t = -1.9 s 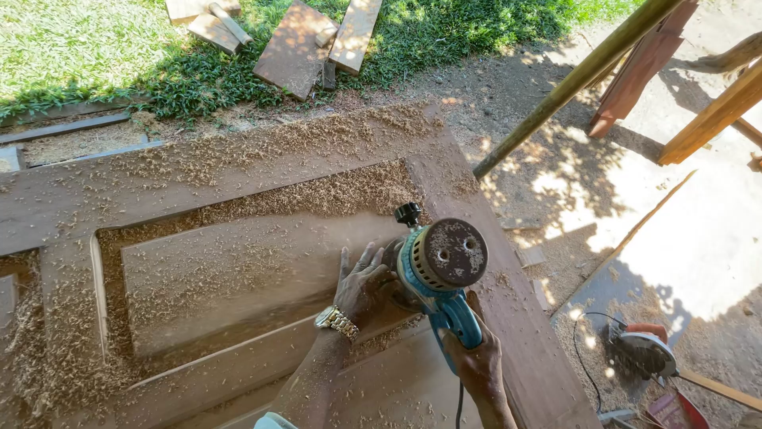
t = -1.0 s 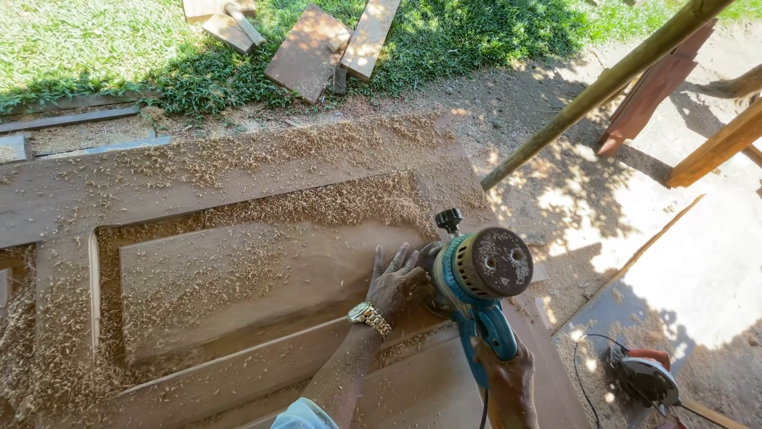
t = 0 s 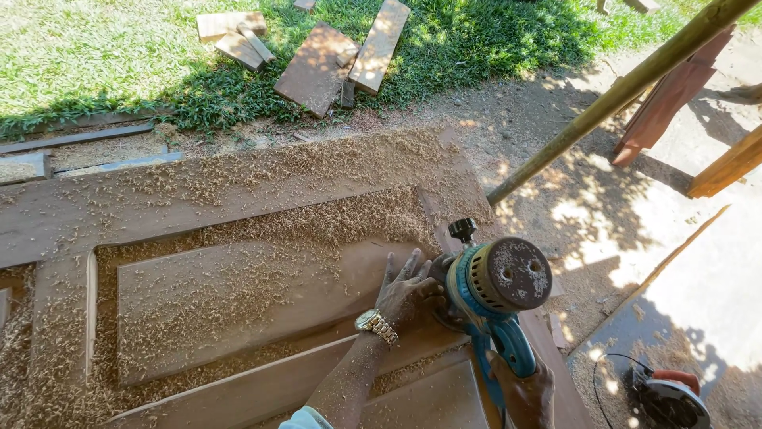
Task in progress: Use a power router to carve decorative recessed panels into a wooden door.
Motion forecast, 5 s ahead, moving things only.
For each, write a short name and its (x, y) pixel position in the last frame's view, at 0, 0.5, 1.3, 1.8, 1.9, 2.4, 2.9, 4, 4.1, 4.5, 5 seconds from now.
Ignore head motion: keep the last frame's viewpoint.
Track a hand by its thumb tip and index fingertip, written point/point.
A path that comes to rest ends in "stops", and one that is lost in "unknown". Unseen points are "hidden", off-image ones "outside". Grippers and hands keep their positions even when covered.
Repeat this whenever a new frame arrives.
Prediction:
teal power router: (489, 294) (477, 283) (471, 260) (472, 277) (481, 275) (489, 262) (469, 256) (457, 217) (453, 209) (453, 202) (456, 203)
left hand: (419, 285)/(440, 274) (427, 291)/(430, 273) (416, 270)/(419, 244) (430, 253)/(432, 231) (422, 250)/(432, 235) (213, 232)/(208, 225) (218, 268)/(213, 272) (412, 240)/(410, 230) (408, 234)/(403, 226) stops
right hand: (488, 353)/(497, 361) (476, 342)/(483, 349) (468, 317)/(474, 326) (477, 331)/(489, 329) (484, 334)/(497, 326) (488, 324)/(498, 321) (469, 313)/(476, 318) (463, 275)/(469, 281) (461, 269)/(468, 278) (465, 260)/(470, 265) (468, 260)/(474, 272)

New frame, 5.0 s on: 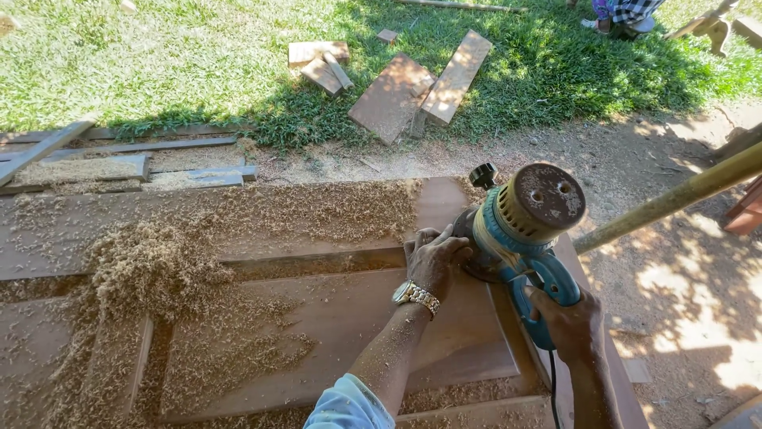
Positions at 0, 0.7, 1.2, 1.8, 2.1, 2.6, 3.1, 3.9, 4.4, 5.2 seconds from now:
teal power router: (520, 229) (497, 234) (472, 236) (443, 238) (414, 240) (422, 241) (415, 241) (394, 243) (378, 248) (337, 256)
left hand: (469, 252)/(466, 243) (449, 255)/(445, 245) (425, 257)/(422, 248) (401, 260)/(398, 251) (377, 265)/(373, 255) (381, 267)/(379, 261) (373, 263)/(372, 253) (353, 268)/(353, 261) (335, 276)/(335, 269) (298, 285)/(298, 278)
right hand: (530, 290)/(535, 304) (505, 298)/(511, 308) (481, 297)/(486, 304) (455, 300)/(463, 308) (429, 300)/(439, 304) (434, 300)/(442, 308) (426, 299)/(433, 305) (410, 301)/(417, 300) (394, 307)/(402, 310) (354, 315)/(364, 319)

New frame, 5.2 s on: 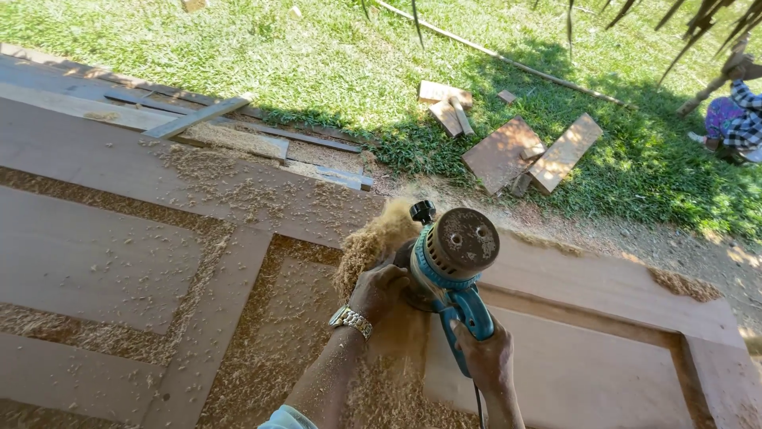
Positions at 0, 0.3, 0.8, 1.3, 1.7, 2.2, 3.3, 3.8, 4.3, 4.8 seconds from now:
teal power router: (449, 263) (444, 263) (414, 269) (390, 298) (387, 323) (389, 348) (342, 393) (379, 382) (448, 340) (475, 334)
left hand: (406, 278)/(405, 272) (399, 277)/(398, 272) (372, 279)/(370, 278) (348, 308)/(348, 301) (343, 333)/(346, 328) (343, 361)/(350, 360) (307, 428)/(307, 418) (344, 414)/(340, 406) (413, 363)/(409, 356) (447, 350)/(440, 343)
right hand: (453, 321)/(459, 329) (448, 320)/(455, 328) (416, 326)/(422, 327) (394, 360)/(405, 346) (389, 387)/(406, 365) (394, 413)/(413, 390) outside/(383, 427) outside/(422, 415) (481, 412)/(486, 366) (504, 402)/(512, 369)

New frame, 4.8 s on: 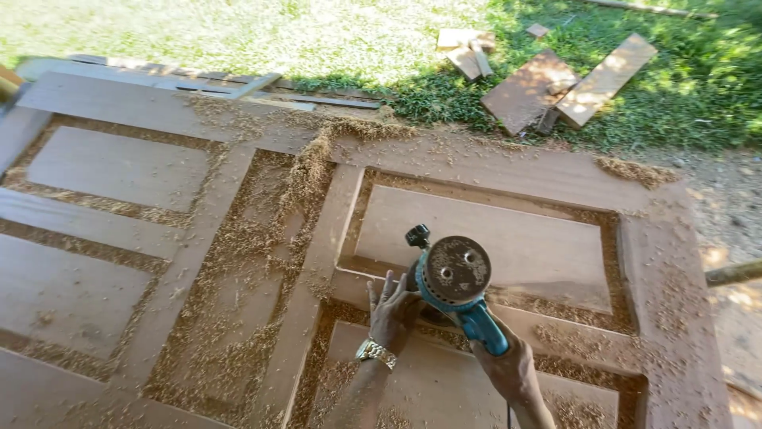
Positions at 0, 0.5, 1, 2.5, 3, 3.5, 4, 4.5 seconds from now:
teal power router: (451, 285) (474, 291) (496, 299) (547, 311) (557, 311) (561, 314) (565, 310) (557, 295)
left hand: (423, 300)/(420, 295) (443, 307)/(441, 298) (465, 312)/(461, 306) (509, 336)/(500, 310) (507, 309)/(507, 298) (502, 307)/(510, 292) (499, 303)/(498, 295) (498, 295)/(497, 272)
right hand: (475, 343)/(488, 315) (495, 353)/(508, 318) (522, 363)/(536, 327) (549, 378)/(570, 360) (554, 373)/(572, 362) (561, 379)/(584, 365) (561, 370)/(582, 363) (556, 355)/(571, 352)

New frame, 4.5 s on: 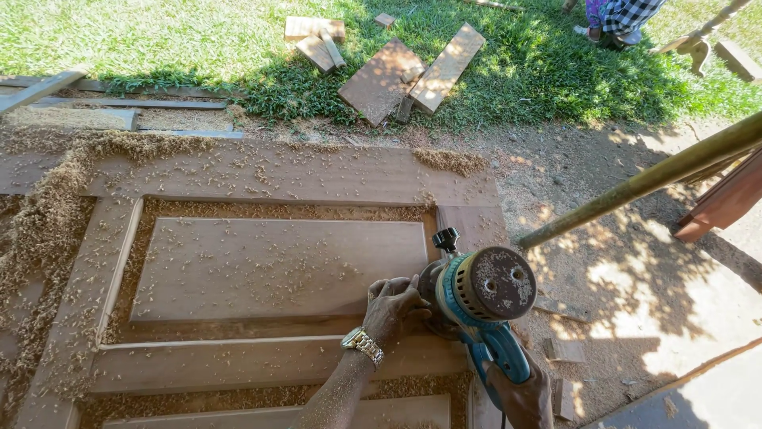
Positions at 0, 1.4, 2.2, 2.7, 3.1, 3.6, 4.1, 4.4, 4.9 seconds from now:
teal power router: (479, 302) (481, 268) (489, 255) (487, 260) (482, 260) (480, 258) (430, 252) (414, 254) (397, 256)
left hand: (428, 314)/(423, 289) (429, 289)/(419, 282) (438, 281)/(430, 275) (438, 286)/(426, 277) (432, 286)/(424, 281) (429, 282)/(422, 280) (389, 284)/(382, 283) (369, 289)/(362, 283) (355, 293)/(349, 290)
right hand: (485, 359)/(494, 351) (489, 332)/(495, 327) (502, 317)/(507, 326) (504, 318)/(509, 319) (500, 318)/(506, 320) (499, 317)/(504, 322) (457, 310)/(462, 302) (441, 312)/(444, 309) (424, 315)/(430, 311)

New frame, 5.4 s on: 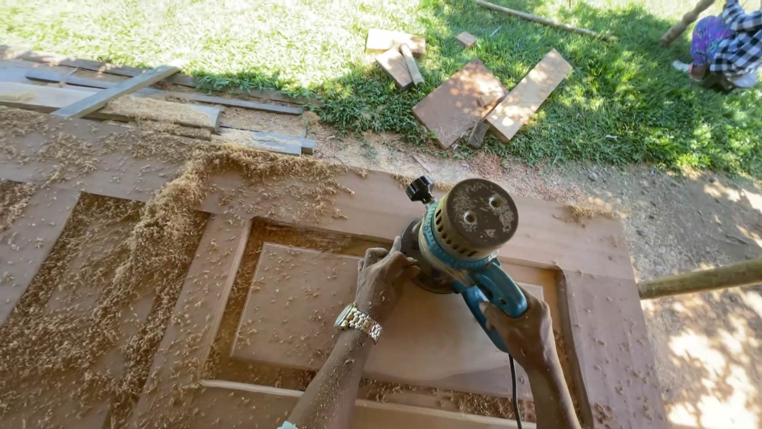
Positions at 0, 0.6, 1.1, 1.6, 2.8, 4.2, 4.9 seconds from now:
teal power router: (462, 241) (443, 234) (428, 235) (399, 235) (364, 230) (341, 229) (338, 265)
left hand: (415, 267)/(407, 264) (400, 265)/(393, 261) (388, 267)/(383, 258) (367, 269)/(361, 261) (325, 272)/(324, 260) (309, 254)/(301, 247) (297, 292)/(291, 286)
right hand: (484, 305)/(490, 307) (464, 301)/(472, 297) (453, 304)/(458, 281) (437, 302)/(442, 271) (406, 292)/(408, 262) (351, 299)/(355, 283) (357, 333)/(368, 331)

